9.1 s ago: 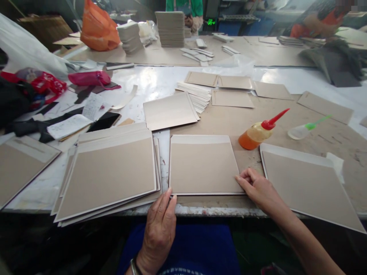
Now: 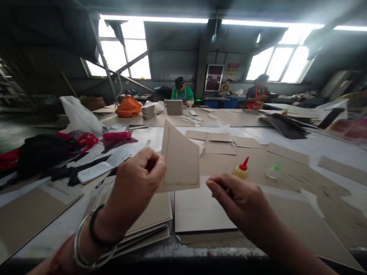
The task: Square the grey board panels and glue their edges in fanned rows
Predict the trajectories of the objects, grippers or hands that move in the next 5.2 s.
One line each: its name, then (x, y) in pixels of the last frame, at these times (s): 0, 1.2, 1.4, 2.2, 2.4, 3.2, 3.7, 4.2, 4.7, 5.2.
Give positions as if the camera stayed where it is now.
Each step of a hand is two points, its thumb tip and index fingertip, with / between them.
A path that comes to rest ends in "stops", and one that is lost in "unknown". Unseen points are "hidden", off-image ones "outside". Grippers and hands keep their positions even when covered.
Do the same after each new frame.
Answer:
brown-grey cover sheet: (179, 160) (242, 188) (226, 192) (204, 199) (204, 200) (203, 202) stops
left hand: (159, 160)/(156, 168) (189, 198)/(189, 192) (187, 208)/(189, 204) (181, 238)/(183, 220) (179, 237)/(183, 221) (180, 250)/(185, 235) (183, 251)/(187, 235) (183, 253)/(188, 236) (187, 248)/(187, 230) (190, 245)/(189, 227)

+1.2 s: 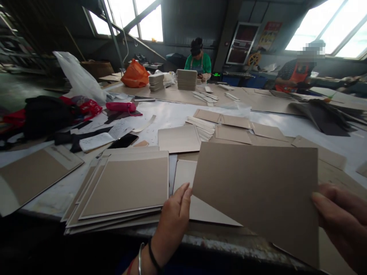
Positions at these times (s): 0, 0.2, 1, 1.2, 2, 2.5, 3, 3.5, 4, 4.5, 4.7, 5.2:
brown-grey cover sheet: (261, 191) (236, 190) (206, 190) (207, 190) (204, 192) stops
left hand: (189, 189)/(190, 181) (185, 199)/(188, 193) (175, 225)/(180, 207) (173, 224)/(179, 207) (172, 238)/(179, 223) (175, 239)/(182, 224) (175, 240)/(183, 225) (180, 235)/(182, 218) (183, 234)/(185, 216) (186, 235)/(189, 216) (188, 235)/(191, 216) (183, 235)/(189, 219)

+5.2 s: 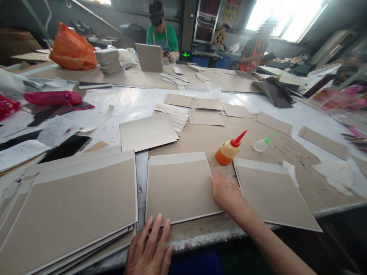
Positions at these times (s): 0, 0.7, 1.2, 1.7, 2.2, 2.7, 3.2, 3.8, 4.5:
brown-grey cover sheet: (181, 190) (181, 190) (181, 190) (181, 190) (181, 190) (179, 189) (192, 185) (186, 213) (182, 211)
pale grey board panel: (181, 186) (181, 186) (181, 186) (181, 186) (181, 186) (178, 186) (191, 181) (185, 210) (182, 206)
left hand: (164, 243)/(169, 224) (168, 244)/(170, 223) (168, 245)/(170, 224) (165, 242)/(169, 223) (166, 242)/(170, 221) (161, 252)/(162, 228) (152, 272)/(147, 249) (135, 257)/(149, 225) (156, 232)/(160, 218)
right hand: (213, 180)/(215, 183) (217, 181)/(213, 184) (219, 183)/(218, 187) (215, 183)/(215, 187) (171, 192)/(172, 171) (213, 181)/(209, 176) (227, 185)/(223, 180) (229, 202)/(221, 191) (203, 177)/(200, 170)

